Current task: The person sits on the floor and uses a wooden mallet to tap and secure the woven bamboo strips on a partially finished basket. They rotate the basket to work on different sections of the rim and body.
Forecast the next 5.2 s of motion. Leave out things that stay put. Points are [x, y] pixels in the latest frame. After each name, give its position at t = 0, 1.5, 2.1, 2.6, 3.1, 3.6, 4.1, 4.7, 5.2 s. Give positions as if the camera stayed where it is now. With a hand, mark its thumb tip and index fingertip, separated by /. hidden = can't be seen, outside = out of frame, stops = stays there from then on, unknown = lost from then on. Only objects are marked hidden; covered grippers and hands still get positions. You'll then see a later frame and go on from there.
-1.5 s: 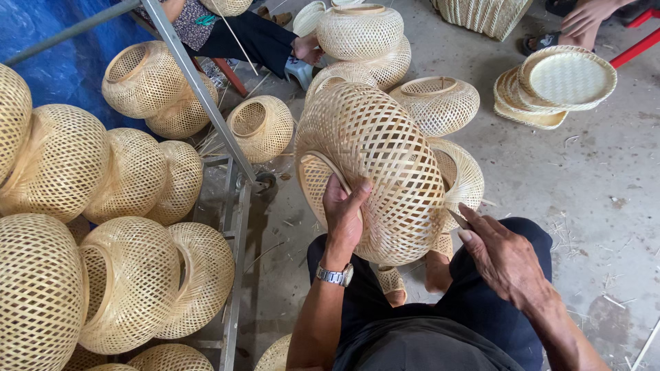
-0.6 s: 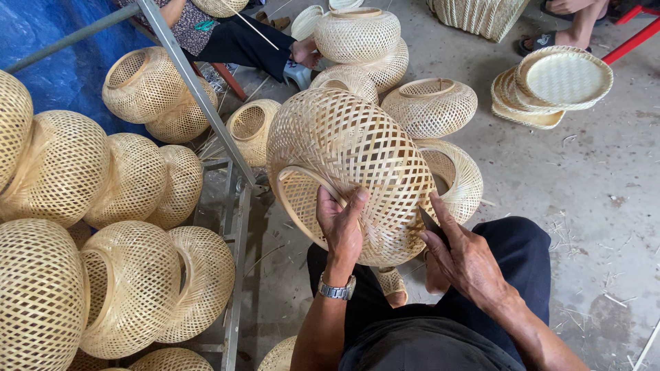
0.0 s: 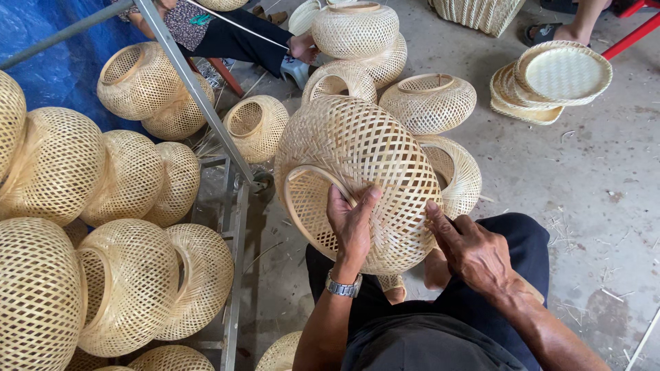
round woven bamboo basket: [359, 183] [374, 181] [379, 191] [371, 195] [361, 198] [356, 182] [346, 177] [346, 178] [356, 189]
knife with long wooden handle: [490, 260] [486, 264] [490, 260] [494, 246] [468, 244] [461, 242] [489, 224] [497, 219] [491, 223]
left hand: [375, 190]/[360, 176] [396, 189]/[376, 173] [401, 193]/[380, 177] [395, 190]/[373, 181] [372, 187]/[353, 178] [368, 191]/[349, 180] [352, 184]/[338, 165] [356, 189]/[341, 166] [367, 187]/[355, 172]
right hand: [435, 236]/[432, 202] [448, 244]/[468, 201] [446, 239]/[445, 204] [449, 229]/[439, 197] [436, 227]/[435, 208] [425, 231]/[434, 191] [428, 222]/[424, 166] [425, 215]/[411, 170] [434, 221]/[417, 189]

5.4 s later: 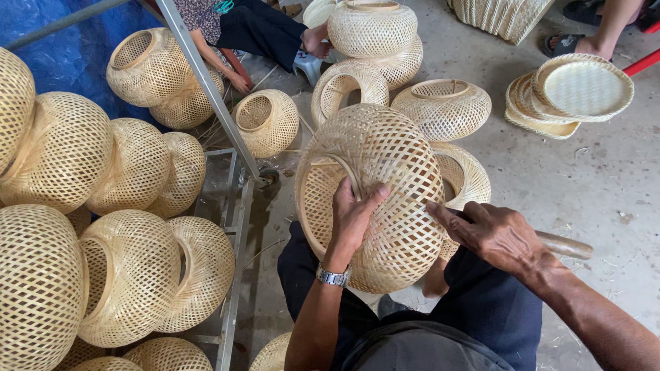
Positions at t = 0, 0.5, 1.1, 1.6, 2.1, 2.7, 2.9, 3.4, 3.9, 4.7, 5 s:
round woven bamboo basket: [369, 197] [372, 198] [367, 188] [366, 180] [361, 178] [371, 180] [375, 183] [394, 204] [389, 194] [391, 200] [394, 215]
knife with long wooden handle: [513, 230] [533, 235] [456, 268] [480, 255] [492, 247] [502, 243] [503, 241] [500, 243] [515, 240] [506, 245] [519, 242]
left hand: [386, 189]/[375, 175] [396, 188]/[384, 172] [383, 177]/[365, 170] [371, 185]/[358, 171] [364, 194]/[352, 173] [356, 196]/[351, 173] [357, 196]/[356, 175] [362, 192]/[369, 180] [354, 195]/[359, 180] [353, 194]/[360, 184] [360, 190]/[370, 186]
right hand: [452, 229]/[431, 202] [467, 229]/[430, 201] [412, 265]/[398, 234] [439, 235]/[450, 192] [444, 226]/[456, 179] [440, 231]/[436, 183] [440, 232]/[417, 195] [450, 235]/[435, 205] [482, 211]/[491, 181] [451, 247]/[412, 215] [473, 249]/[430, 223]

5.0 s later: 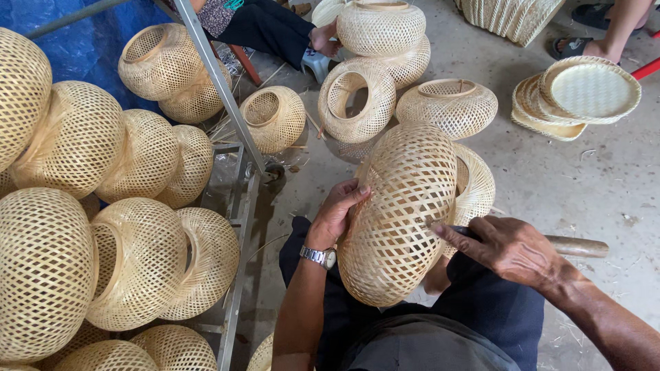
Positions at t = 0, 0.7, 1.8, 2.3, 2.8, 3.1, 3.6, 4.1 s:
round woven bamboo basket: [397, 213] [398, 209] [398, 202] [389, 191] [375, 177] [368, 171] stops
knife with long wooden handle: [521, 240] [493, 264] [517, 264] [498, 263] [501, 261] [505, 258] [508, 259] [499, 268]
left hand: [364, 188]/[374, 185] [355, 190]/[368, 183] [352, 191]/[364, 182] [356, 185]/[363, 173] [374, 193]/[365, 168] [376, 195]/[365, 166] [378, 195]/[364, 166] [382, 196]/[366, 169]
right hand: [476, 247]/[433, 220] [450, 256]/[443, 207] [494, 219]/[487, 221] [467, 230]/[470, 200] [440, 244]/[451, 199] [437, 241]/[451, 190] [436, 242]/[452, 186] [442, 249]/[424, 206]

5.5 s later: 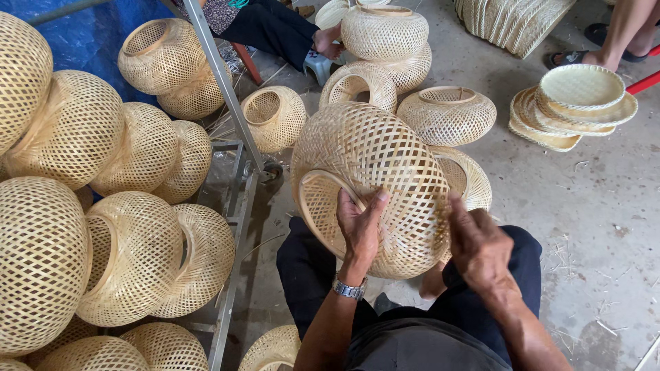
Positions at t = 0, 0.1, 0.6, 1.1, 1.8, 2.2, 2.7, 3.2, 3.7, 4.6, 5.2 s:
round woven bamboo basket: [370, 190] [369, 192] [385, 189] [398, 196] [370, 174] [369, 173] [370, 174] [372, 175] [374, 177] [373, 191] [361, 174]
knife with long wooden handle: [482, 253] [517, 241] [522, 249] [503, 248] [543, 255] [540, 253] [541, 255] [538, 255] [513, 253] [541, 226] [524, 249]
left hand: [384, 195]/[368, 178] [374, 196]/[362, 177] [357, 185]/[359, 172] [362, 182]/[368, 171] [365, 189]/[356, 163] [367, 190]/[358, 164] [368, 192]/[359, 166] [369, 193]/[361, 167] [367, 192]/[359, 169] [377, 178]/[371, 165] [370, 175]/[359, 165]
right hand: [451, 218]/[455, 193] [503, 196]/[513, 175] [485, 226]/[491, 201] [452, 239]/[434, 208] [450, 235]/[465, 191] [448, 232]/[465, 191] [448, 233]/[466, 194] [447, 233]/[465, 194] [444, 238]/[436, 202] [462, 216]/[429, 191] [455, 227]/[455, 188]

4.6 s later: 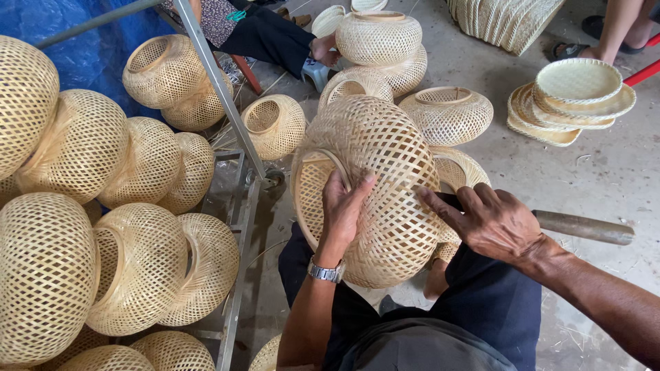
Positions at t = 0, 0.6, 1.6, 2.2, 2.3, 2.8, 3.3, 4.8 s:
round woven bamboo basket: [366, 191] [354, 175] [355, 182] [371, 178] [375, 178] [391, 196] [395, 204] [381, 189]
knife with long wooden handle: [531, 217] [516, 241] [488, 258] [501, 276] [500, 268] [477, 239] [468, 234] [487, 256]
left hand: [369, 178]/[363, 166] [362, 175]/[352, 166] [367, 179]/[354, 172] [339, 181]/[343, 171] [340, 181]/[345, 171] [351, 180]/[359, 175] [360, 182]/[370, 180] [351, 190]/[355, 174]
right hand: [455, 212]/[420, 189] [449, 223]/[446, 184] [425, 247]/[415, 210] [461, 245]/[463, 243] [460, 243]/[461, 227] [430, 235]/[417, 217] [427, 247]/[411, 227] [442, 235]/[444, 196]

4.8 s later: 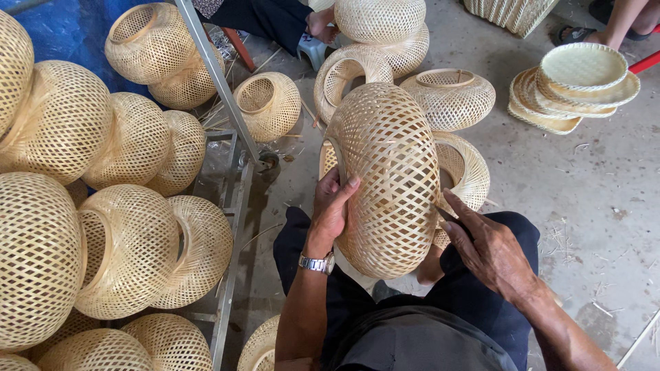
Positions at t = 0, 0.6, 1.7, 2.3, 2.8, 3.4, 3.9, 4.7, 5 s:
round woven bamboo basket: [384, 180] [388, 184] [396, 206] [396, 225] [394, 198] [392, 191] [393, 192] [398, 197] [398, 197]
knife with long wooden handle: [492, 254] [502, 258] [531, 238] [541, 238] [505, 254] [506, 263] [506, 264] [500, 243] [492, 257]
left hand: [353, 181]/[357, 164] [355, 181]/[360, 165] [356, 178]/[366, 178] [360, 181]/[372, 182] [345, 174]/[356, 176] [346, 178]/[356, 171] [351, 181]/[360, 173] stops
right hand: [445, 230]/[449, 190] [444, 237]/[445, 192] [464, 233]/[430, 208] [467, 227]/[449, 200] [468, 227]/[469, 206] [444, 244]/[449, 204] [438, 242]/[452, 197] [471, 219]/[473, 191] [442, 248]/[441, 205]

